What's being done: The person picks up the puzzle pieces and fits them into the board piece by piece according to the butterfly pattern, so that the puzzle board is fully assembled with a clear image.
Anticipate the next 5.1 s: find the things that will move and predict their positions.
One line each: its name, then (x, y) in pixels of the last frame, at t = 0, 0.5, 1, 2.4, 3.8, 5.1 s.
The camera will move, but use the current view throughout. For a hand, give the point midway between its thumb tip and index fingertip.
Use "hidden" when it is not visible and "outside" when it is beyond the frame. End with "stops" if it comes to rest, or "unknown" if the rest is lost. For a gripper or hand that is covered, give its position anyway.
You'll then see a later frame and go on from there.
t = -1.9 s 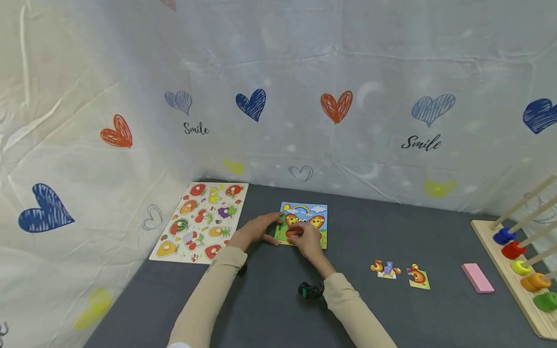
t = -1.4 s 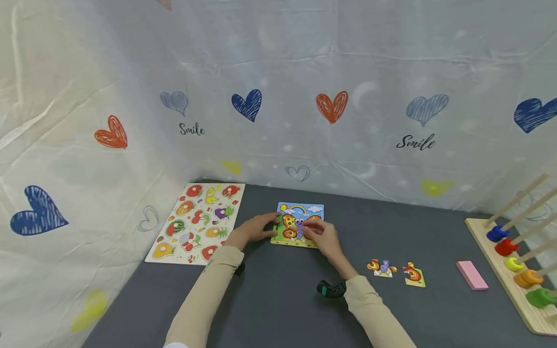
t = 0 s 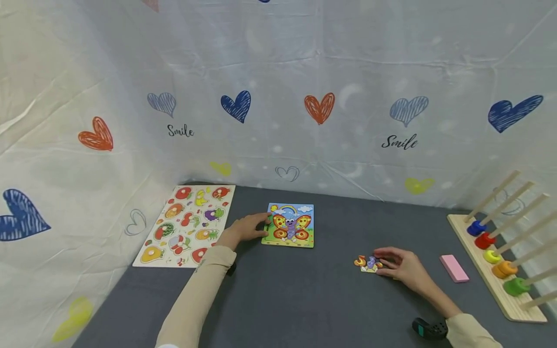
puzzle piece with purple butterfly body: (369, 264) (363, 263) (363, 261) (324, 237) (290, 234) (289, 236)
right hand: (373, 263) (367, 262) (366, 262) (329, 238) (291, 234) (294, 230)

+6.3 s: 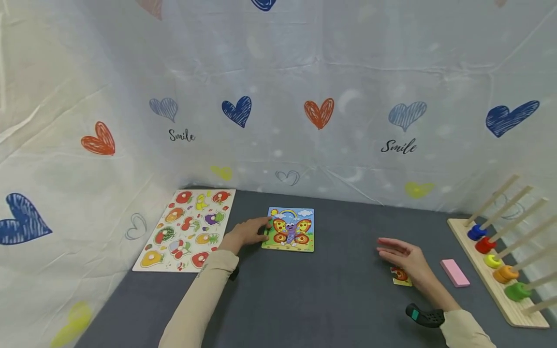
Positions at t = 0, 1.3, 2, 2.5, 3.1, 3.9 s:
corner puzzle piece with orange wing: (401, 276) (401, 275) (368, 262) (342, 253) (315, 240) (302, 239)
right hand: (379, 248) (402, 274) (371, 262) (343, 253) (317, 239) (304, 239)

